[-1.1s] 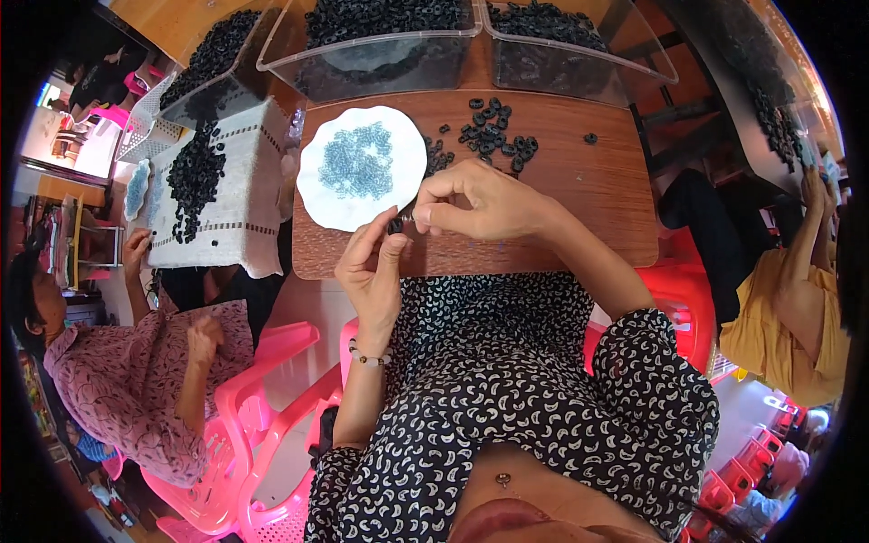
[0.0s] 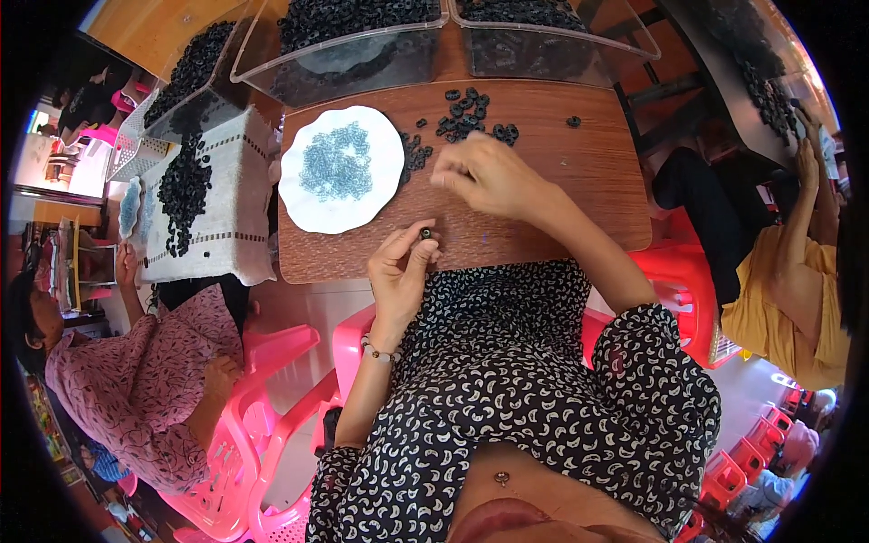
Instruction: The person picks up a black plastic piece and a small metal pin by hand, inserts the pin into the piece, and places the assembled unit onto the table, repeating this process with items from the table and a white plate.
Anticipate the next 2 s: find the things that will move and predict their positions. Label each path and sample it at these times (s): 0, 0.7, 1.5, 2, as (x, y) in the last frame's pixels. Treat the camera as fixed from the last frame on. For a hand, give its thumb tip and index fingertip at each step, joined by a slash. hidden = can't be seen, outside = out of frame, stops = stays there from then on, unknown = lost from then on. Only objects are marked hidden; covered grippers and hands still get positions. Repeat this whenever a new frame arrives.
right hand: (438, 183)/(446, 180) (436, 156)/(444, 146) (452, 217)/(447, 207) (457, 215)/(455, 211)

